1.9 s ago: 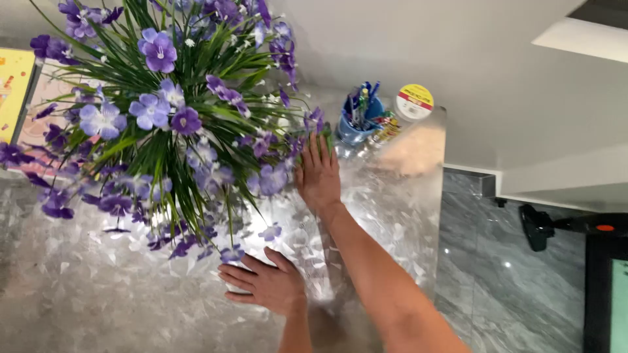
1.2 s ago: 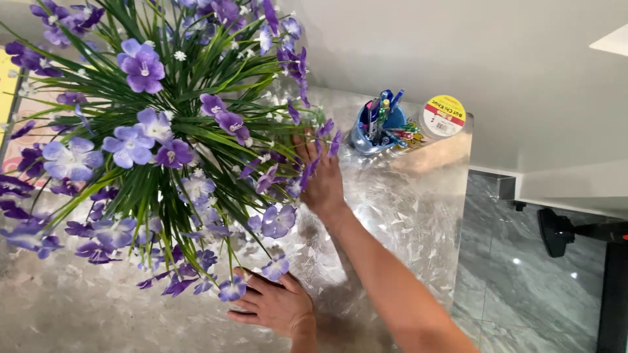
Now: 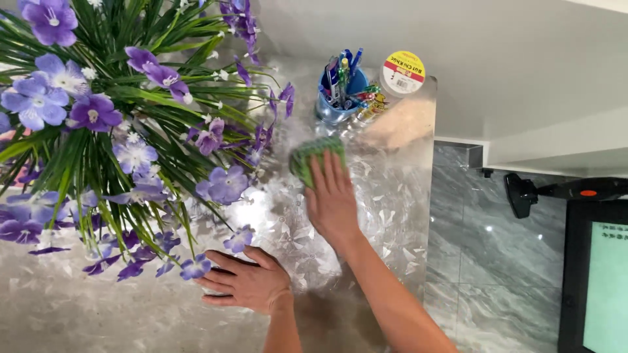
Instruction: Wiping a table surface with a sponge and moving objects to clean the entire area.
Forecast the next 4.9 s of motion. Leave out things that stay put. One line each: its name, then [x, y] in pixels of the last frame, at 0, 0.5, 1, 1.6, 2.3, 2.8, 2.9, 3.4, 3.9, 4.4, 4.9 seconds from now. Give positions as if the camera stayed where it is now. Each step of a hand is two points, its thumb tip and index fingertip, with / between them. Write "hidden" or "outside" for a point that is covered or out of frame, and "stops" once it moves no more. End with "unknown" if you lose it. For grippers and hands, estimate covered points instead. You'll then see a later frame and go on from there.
green cleaning cloth: [316, 160] [299, 143] [291, 128] [281, 110] [412, 118] [424, 92] [414, 111] [403, 186] [426, 78] [394, 158] [357, 207]
left hand: [244, 249]/[207, 255] [249, 246]/[211, 253] [266, 254]/[216, 251] [246, 244]/[214, 249] [243, 245]/[208, 252] [241, 242]/[206, 249] stops
right hand: [305, 186]/[311, 155] [287, 170]/[288, 145] [221, 138]/[215, 98] [279, 154]/[266, 114] [396, 134]/[408, 109] [398, 106]/[411, 82] [395, 129]/[408, 103] [385, 206]/[397, 179] [398, 99]/[412, 74] [383, 175]/[388, 150] [428, 223]/[440, 200]

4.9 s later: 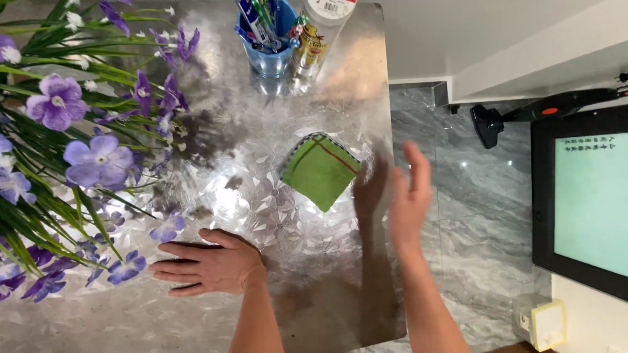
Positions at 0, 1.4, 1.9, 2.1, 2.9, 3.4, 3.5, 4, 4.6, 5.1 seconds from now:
green cleaning cloth: [320, 171] [287, 132] [377, 183] [378, 186] [362, 9] [385, 124] [388, 157] [385, 100] [369, 17] [379, 158]
left hand: [198, 233]/[159, 250] [200, 231]/[159, 251] [197, 231]/[158, 249] [196, 231]/[157, 249] [197, 232]/[160, 247] [200, 238]/[170, 239] [216, 228]/[179, 233] [293, 178]/[259, 180] [291, 175]/[256, 181] [290, 173]/[258, 176]
right hand: [396, 172]/[405, 146] [266, 151]/[271, 116] [369, 194]/[386, 168] [370, 196]/[388, 171] [356, 18]/outside [375, 136]/[390, 109] [377, 170]/[392, 143] [355, 114]/[367, 84] [338, 28]/outside [352, 174]/[359, 142]

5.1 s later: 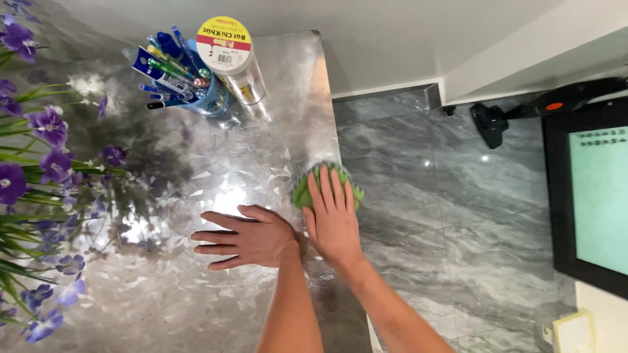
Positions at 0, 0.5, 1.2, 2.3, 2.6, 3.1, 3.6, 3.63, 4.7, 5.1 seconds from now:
green cleaning cloth: [326, 188] [304, 129] [285, 56] [286, 61] [285, 53] [323, 155] [315, 40] [314, 37] [327, 103] [313, 35]
clear pencil tube with yellow-labeled lid: [235, 64] [235, 64] [235, 64] [210, 68] stops
right hand: [304, 204]/[308, 172] [285, 145]/[288, 112] [265, 83]/[263, 37] [231, 111]/[237, 65] [261, 66]/[263, 36] [307, 168]/[327, 135] [309, 50]/[327, 35] [309, 46]/[325, 33] [322, 115]/[337, 97] [309, 46]/[327, 27]

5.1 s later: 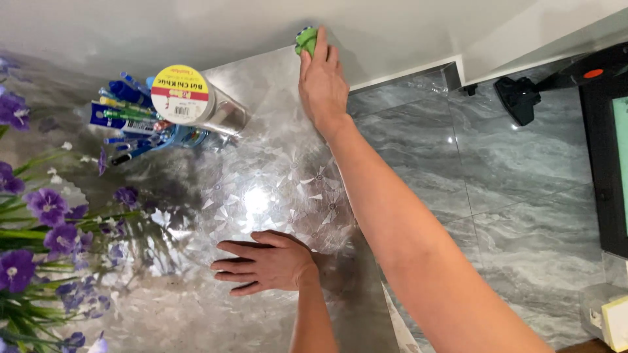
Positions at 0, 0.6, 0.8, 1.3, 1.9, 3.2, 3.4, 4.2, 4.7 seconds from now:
green cleaning cloth: [308, 41] [321, 197] [309, 167] [278, 65] [303, 186] [312, 98] [335, 164] [309, 48] [324, 128]
right hand: [305, 53]/[323, 29] [299, 216]/[299, 183] [290, 183]/[292, 149] [260, 82]/[259, 45] [288, 204]/[283, 171] [307, 108]/[329, 70] [334, 174]/[350, 140] [309, 57]/[318, 39] [306, 145]/[319, 110]

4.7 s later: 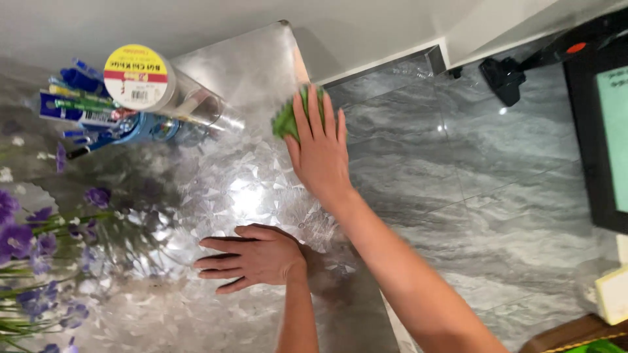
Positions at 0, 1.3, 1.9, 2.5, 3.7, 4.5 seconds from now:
green cleaning cloth: [302, 115] [266, 131] [290, 146] [279, 89] [300, 160] [307, 239]
left hand: [234, 231]/[200, 244] [232, 233]/[198, 246] [233, 230]/[197, 244] [231, 231]/[197, 245] [275, 281]/[241, 274] [277, 279]/[241, 272]
right hand: [285, 136]/[296, 97] [252, 151]/[245, 114] [284, 165]/[280, 130] [275, 101]/[283, 60] [282, 172]/[284, 140] [288, 255]/[285, 224]

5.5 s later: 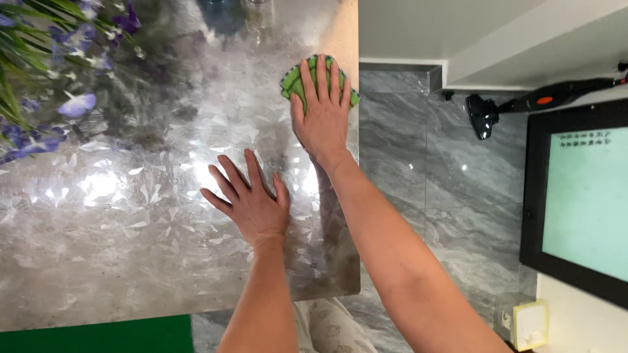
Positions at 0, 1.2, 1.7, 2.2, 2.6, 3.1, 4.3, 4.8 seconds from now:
green cleaning cloth: [317, 83] [342, 84] [351, 187] [351, 163] [349, 88] [342, 138] [332, 81] [317, 172]
right hand: [294, 96]/[303, 62] [332, 94]/[362, 62] [346, 196]/[364, 165] [347, 170]/[364, 143] [347, 91]/[363, 69] [329, 149]/[352, 120] [312, 89]/[326, 57] [296, 185]/[306, 153]

